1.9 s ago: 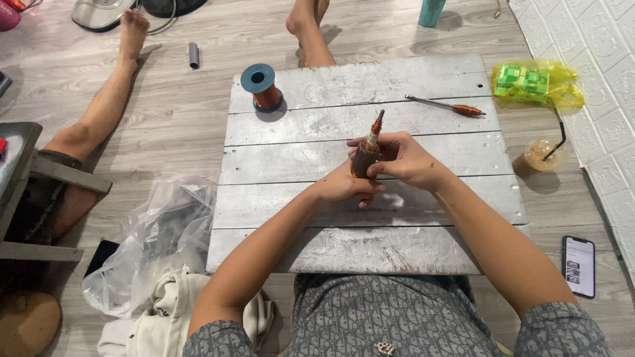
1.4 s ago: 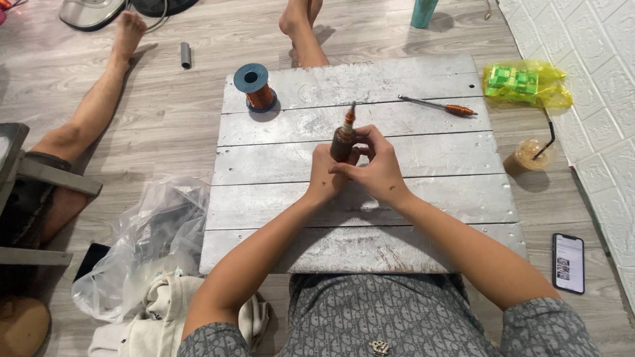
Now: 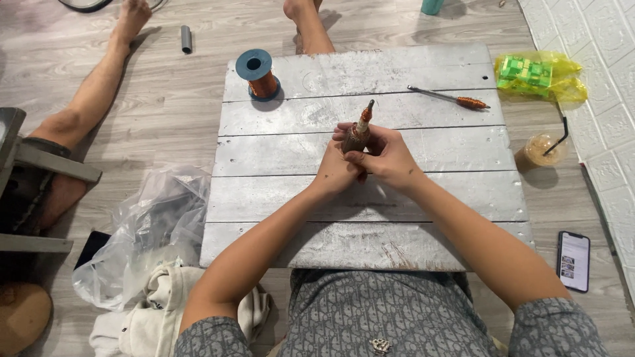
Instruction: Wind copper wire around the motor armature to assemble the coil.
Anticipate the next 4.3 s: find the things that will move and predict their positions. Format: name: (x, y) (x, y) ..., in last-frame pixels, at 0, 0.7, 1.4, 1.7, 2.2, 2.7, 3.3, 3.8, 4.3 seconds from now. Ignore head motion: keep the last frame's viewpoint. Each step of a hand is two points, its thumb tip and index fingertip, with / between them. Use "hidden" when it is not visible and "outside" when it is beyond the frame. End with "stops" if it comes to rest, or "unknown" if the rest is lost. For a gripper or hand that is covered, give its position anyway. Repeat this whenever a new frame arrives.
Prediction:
motor armature: (355, 139) (354, 136) (354, 142) (356, 140) (369, 123) (363, 129) (340, 145) (345, 151) (355, 156)
metal rod wound with copper wire: (449, 98) (449, 98) (449, 98) (449, 98) (449, 98) (449, 98) (449, 98) (440, 92) (400, 104)
left hand: (370, 149)/(364, 174) (359, 154)/(358, 173) (367, 159)/(358, 174) (366, 158)/(359, 174) (293, 102)/(311, 85) (351, 158)/(351, 112) (327, 154)/(332, 138) (348, 164)/(341, 146) (355, 147)/(355, 110)
right hand: (342, 152)/(339, 129) (342, 152)/(353, 130) (350, 157)/(346, 128) (349, 158)/(347, 127) (362, 135)/(362, 113) (351, 144)/(358, 116) (416, 97)/(412, 87) (433, 91)/(428, 84) (401, 97)/(403, 91)

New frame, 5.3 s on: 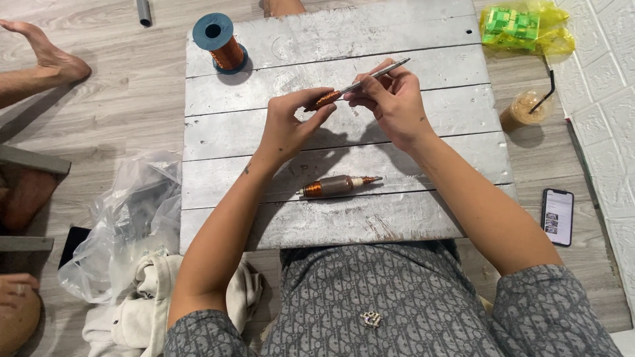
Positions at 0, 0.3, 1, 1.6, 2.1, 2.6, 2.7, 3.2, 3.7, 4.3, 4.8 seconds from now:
motor armature: (336, 185) (336, 185) (345, 149) (341, 92) stops
metal rod wound with copper wire: (357, 85) (336, 84) (306, 57) (311, 63) (315, 67) (338, 82) (344, 88) (352, 98) (346, 100) (355, 92) (342, 105)
left hand: (334, 107)/(333, 91) (321, 94)/(322, 82) (290, 73)/(294, 65) (297, 76)/(301, 69) (300, 80)/(303, 72) (315, 94)/(318, 82) (324, 101)/(325, 86) (313, 91)/(321, 87) (332, 107)/(338, 94) (321, 102)/(321, 92) (336, 112)/(342, 97)
right hand: (361, 76)/(360, 81) (350, 129)/(357, 133) (344, 161)/(346, 160) (357, 95)/(333, 71) (349, 107)/(338, 72) (352, 87)/(366, 76) (347, 105)/(351, 84) (356, 93)/(359, 97) (347, 98)/(349, 98) (363, 91)/(362, 86) (346, 102)/(348, 102)

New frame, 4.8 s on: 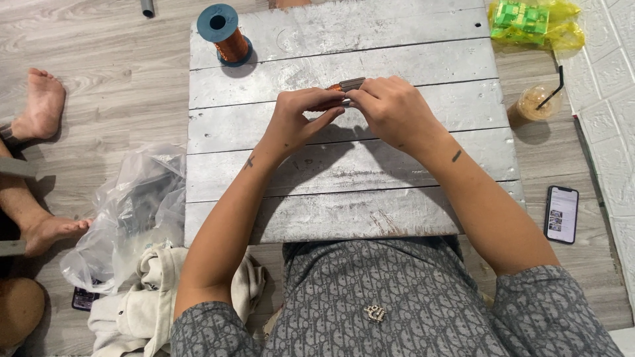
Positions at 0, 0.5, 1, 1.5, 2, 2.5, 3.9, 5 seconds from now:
metal rod wound with copper wire: (350, 100) (363, 90) (353, 96) (358, 88) (347, 104) (354, 100) (368, 87) (405, 52)
left hand: (341, 106)/(347, 92) (325, 100)/(329, 89) (331, 107)/(336, 92) (304, 82)/(306, 84) (332, 108)/(341, 96) (329, 110)/(333, 96) (334, 111)/(329, 68) (280, 84)/(294, 77)
right hand: (351, 97)/(353, 97) (363, 86)/(364, 86) (355, 95)/(355, 93) (362, 85)/(362, 85) (349, 102)/(352, 100) (362, 98)/(364, 94) (377, 88)/(377, 83) (407, 54)/(415, 52)

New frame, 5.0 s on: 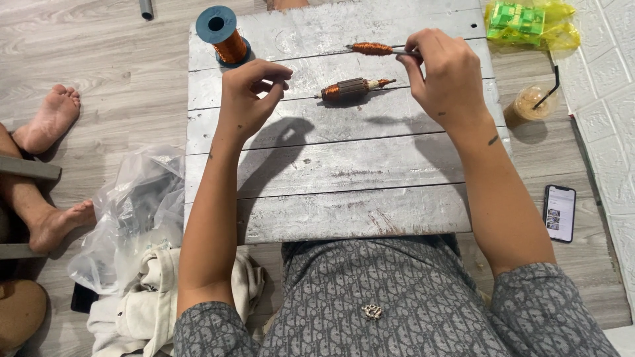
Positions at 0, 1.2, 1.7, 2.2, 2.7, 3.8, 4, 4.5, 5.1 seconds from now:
metal rod wound with copper wire: (401, 52) (421, 36) (450, 23) (447, 39) (456, 41) (452, 49) stops
left hand: (278, 84)/(292, 76) (280, 93)/(271, 82) (280, 102)/(298, 90) (311, 98)/(287, 112) (304, 93)/(286, 110) (255, 91)/(241, 107) (252, 90)/(241, 109) (268, 83)/(255, 96) (299, 60)/(311, 52)
right hand: (402, 54)/(411, 52) (421, 39)/(429, 39) (444, 22)/(454, 16) (444, 40)/(453, 37) (457, 42)/(466, 41) (454, 49)/(461, 52) (450, 53)/(456, 51) (304, 88)/(287, 59) (350, 70)/(345, 75)

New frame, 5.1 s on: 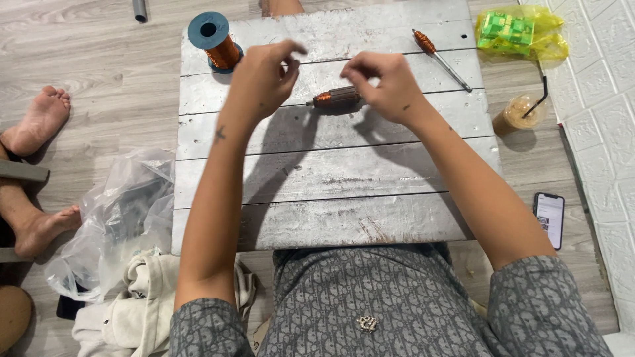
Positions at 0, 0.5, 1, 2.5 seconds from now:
motor armature: (343, 97) (347, 95) (317, 72) (313, 85)
left hand: (295, 63)/(307, 55) (346, 109)/(335, 92) (329, 79)/(324, 77) (310, 87)/(320, 73)
right hand: (346, 74)/(341, 78) (375, 57)/(373, 58) (372, 66)/(369, 66) (330, 100)/(324, 97)

